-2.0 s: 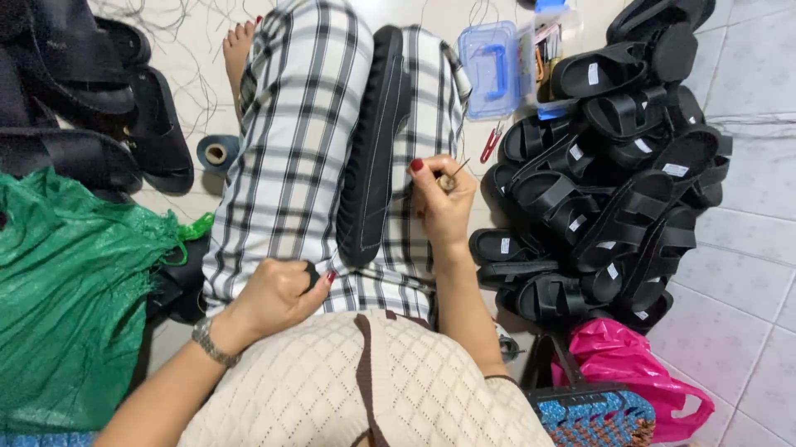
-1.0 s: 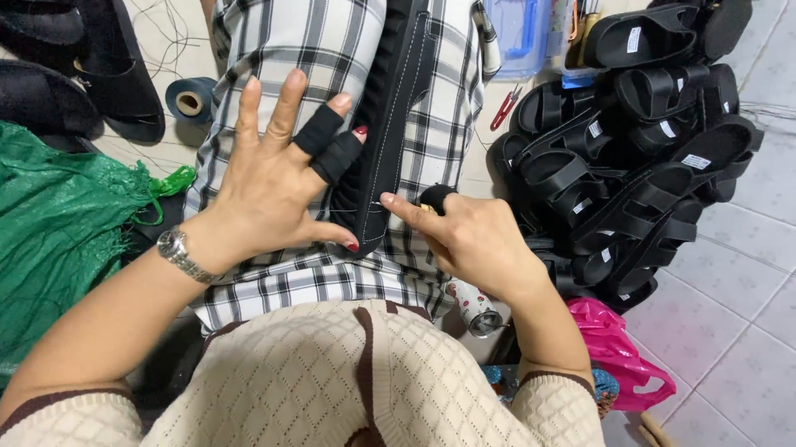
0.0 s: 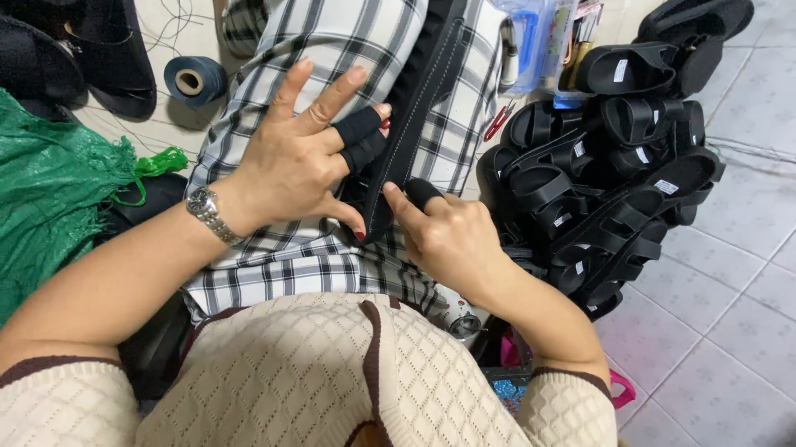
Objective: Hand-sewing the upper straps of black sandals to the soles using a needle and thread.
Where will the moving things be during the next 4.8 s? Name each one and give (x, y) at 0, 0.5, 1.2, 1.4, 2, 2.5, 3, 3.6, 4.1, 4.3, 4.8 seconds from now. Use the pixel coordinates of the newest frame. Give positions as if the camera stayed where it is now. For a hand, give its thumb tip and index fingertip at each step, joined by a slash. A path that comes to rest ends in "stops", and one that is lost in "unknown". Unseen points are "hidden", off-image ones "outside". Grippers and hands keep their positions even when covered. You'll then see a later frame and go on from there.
wooden-handled sewing awl: (422, 206) (410, 202) (411, 196) (417, 202) (437, 221) (476, 215) (443, 227) (487, 181) (533, 172) (470, 211) (441, 203)
thin sewing thread: (372, 196) (374, 190) (378, 189) (382, 193) (396, 207) (392, 199) (403, 203) (402, 206) (397, 194) (385, 193) (376, 195)
left hand: (360, 225)/(382, 127) (356, 212)/(362, 197) (365, 214)/(370, 195) (383, 232)/(369, 203) (387, 248)/(379, 165) (332, 194)/(342, 174) (368, 213)/(318, 219) (364, 224)/(309, 237) (275, 244)/(262, 260) (134, 106)/(84, 113) (364, 230)/(393, 107)
right hand: (411, 217)/(392, 184) (420, 212)/(413, 195) (419, 205)/(402, 183) (432, 223)/(401, 192) (415, 217)/(418, 185) (464, 188)/(472, 186) (410, 229)/(432, 167) (463, 167)/(451, 178) (502, 157)/(534, 126) (466, 219)/(461, 180) (434, 219)/(409, 183)

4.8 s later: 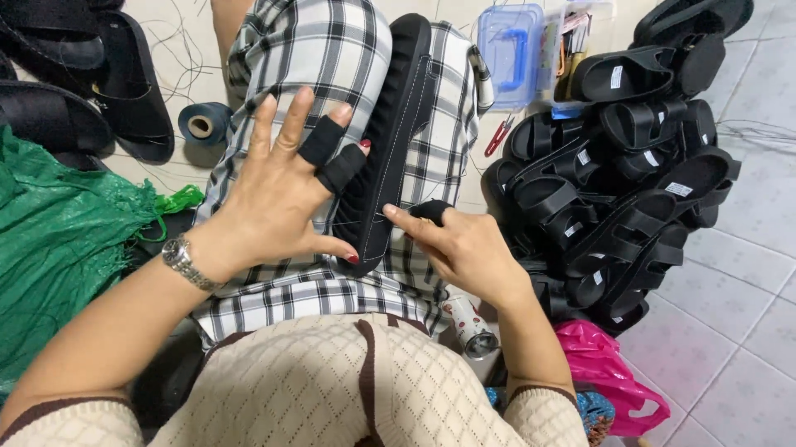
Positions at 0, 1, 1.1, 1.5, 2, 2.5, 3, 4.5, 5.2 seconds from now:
wooden-handled sewing awl: (425, 223) (408, 224) (408, 223) (396, 214) (396, 215) (417, 229) (439, 243) (480, 220) (402, 199)
thin sewing thread: (361, 221) (360, 213) (359, 212) (357, 209) (363, 207) (370, 213) (378, 221) (390, 223) hidden
left hand: (354, 255)/(369, 138) (354, 253)/(371, 163) (357, 255)/(375, 158) (320, 262)/(339, 241) (367, 254)/(355, 226) (375, 242)/(354, 228) (371, 260)/(346, 185) (370, 231)/(325, 220) (379, 271)/(334, 220)
right hand: (421, 239)/(392, 208) (405, 233)/(382, 210) (397, 230)/(381, 208) (403, 223)/(397, 206) (398, 225)/(383, 205) (408, 237)/(382, 208) (405, 245)/(420, 207) (461, 223)/(448, 226) (358, 191)/(427, 127)

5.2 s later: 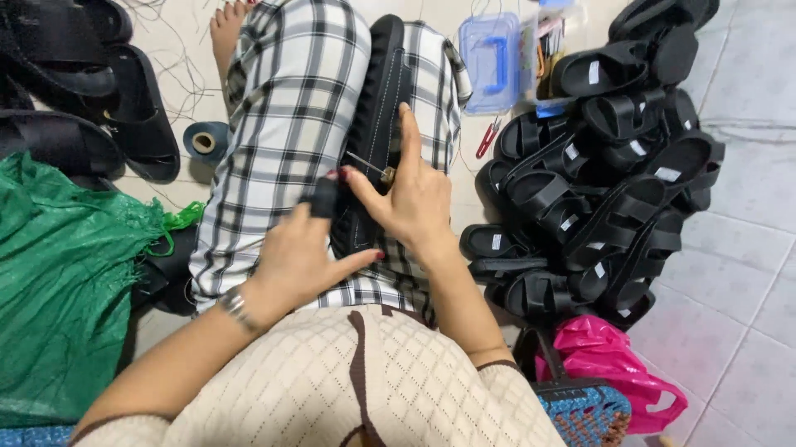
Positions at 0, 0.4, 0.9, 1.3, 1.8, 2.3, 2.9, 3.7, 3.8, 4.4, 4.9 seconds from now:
black sandal with white stitching: (374, 139) (373, 155) (359, 161) (363, 161) (364, 165) (364, 164) (365, 164) (360, 170) (362, 166) stops
wooden-handled sewing awl: (387, 176) (385, 190) (437, 223) (408, 222) (400, 223) (395, 229) (381, 217) (410, 239) (410, 234) (409, 240) (642, 198)
thin sewing thread: hidden hidden (351, 221) (346, 221) (343, 228) (343, 223) (344, 216) (364, 226) (358, 221) (376, 218) (367, 217)
left hand: (372, 255)/(327, 210) (373, 269)/(340, 228) (173, 160)/(136, 173) (338, 260)/(343, 147) (347, 264)/(354, 167) (343, 265)/(352, 170) (310, 243)/(325, 233) (339, 257)/(307, 187) (353, 258)/(328, 184) (357, 251)/(343, 191) (177, 196)/(157, 153)
right hand: (344, 171)/(405, 105) (346, 188)/(398, 118) (435, 234)/(418, 200) (404, 238)/(374, 207) (404, 240)/(370, 208) (385, 237)/(365, 217) (388, 222)/(384, 211) (392, 253)/(386, 226) (382, 246)/(380, 242) (422, 220)/(407, 214) (635, 183)/(667, 154)

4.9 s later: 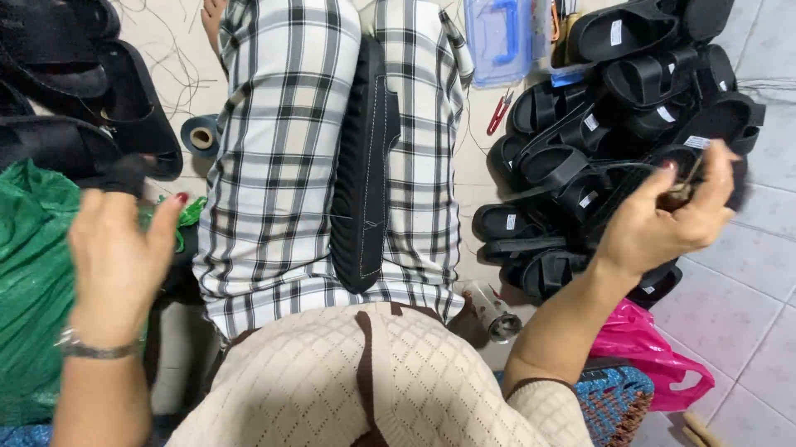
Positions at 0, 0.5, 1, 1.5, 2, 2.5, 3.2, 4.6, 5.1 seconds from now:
wooden-handled sewing awl: (680, 191) (447, 220) (448, 177) (417, 221) (417, 212) (404, 221) (385, 210) (401, 235) (464, 224)
thin sewing thread: (368, 223) (372, 228) (387, 212) (354, 221) (350, 218) (350, 227) (352, 207) (376, 219) (382, 218)
left hand: (172, 205)/(146, 163) (330, 293)/(328, 314) (338, 274)/(303, 295) (329, 239)/(308, 128) (353, 254)/(358, 137) (359, 260)/(366, 147) (339, 223)/(339, 204) (350, 236)/(342, 206) (329, 227)/(303, 237)
right hand: (672, 172)/(714, 141) (420, 232)/(416, 237) (416, 162)/(417, 172) (418, 234)/(387, 207) (418, 229)/(379, 199) (404, 235)/(377, 209) (390, 218)/(397, 215) (412, 222)/(397, 200) (436, 225)/(432, 196)

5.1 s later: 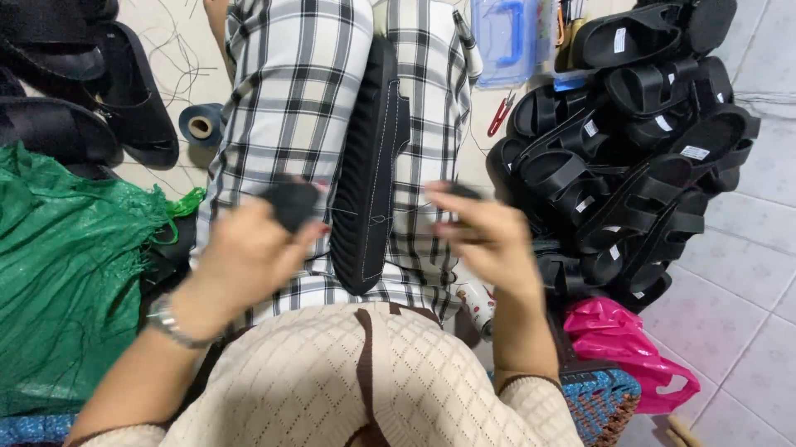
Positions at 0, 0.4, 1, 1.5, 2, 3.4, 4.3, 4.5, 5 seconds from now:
wooden-handled sewing awl: (460, 226) (456, 200) (502, 172) (421, 213) (412, 219) (459, 245) (399, 234) (399, 231) (610, 192)
thin sewing thread: (378, 217) (376, 224) (367, 216) (357, 211) (349, 217) (374, 209) (371, 205) (373, 207) (370, 198)
left hand: (324, 225)/(297, 235) (359, 238)/(331, 217) (166, 210)/(163, 236) (346, 246)/(354, 135) (355, 250)/(364, 153) (350, 243)/(318, 173) (361, 245)/(344, 182) (345, 228)/(334, 194) (167, 177)/(159, 158)
right hand: (432, 226)/(429, 197) (431, 207)/(422, 218) (490, 175)/(481, 147) (419, 225)/(388, 198) (416, 242)/(383, 200) (427, 251)/(426, 206) (416, 215)/(396, 202) (407, 213)/(401, 200) (598, 168)/(619, 143)

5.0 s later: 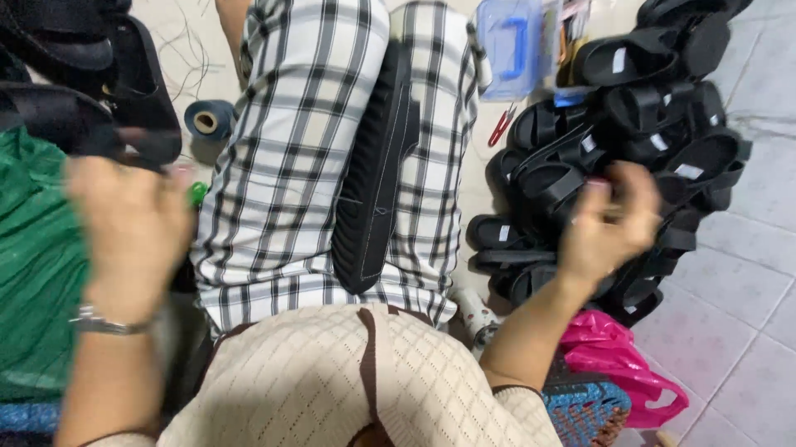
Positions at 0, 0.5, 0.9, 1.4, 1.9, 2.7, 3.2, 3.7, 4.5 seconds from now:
wooden-handled sewing awl: (612, 211) (470, 211) (452, 190) (422, 215) (423, 209) (418, 219) (408, 211) (396, 205) (421, 225)
thin sewing thread: (377, 209) (392, 224) (411, 226) (363, 213) (360, 209) (354, 213) (357, 208) (369, 204) (378, 214)
left hand: (176, 181)/(170, 162) (354, 259)/(368, 203) (348, 279)/(312, 303) (323, 226)/(302, 125) (358, 247)/(374, 130) (354, 251)/(386, 138) (369, 235)/(367, 141) (358, 222)/(361, 193) (374, 248)/(356, 167)
right hand: (600, 187)/(622, 163) (450, 216)/(445, 230) (423, 169)/(420, 181) (425, 230)/(397, 201) (424, 224)/(391, 194) (427, 236)/(392, 202) (403, 212)/(386, 193) (405, 213)/(401, 202) (386, 228)/(399, 206)

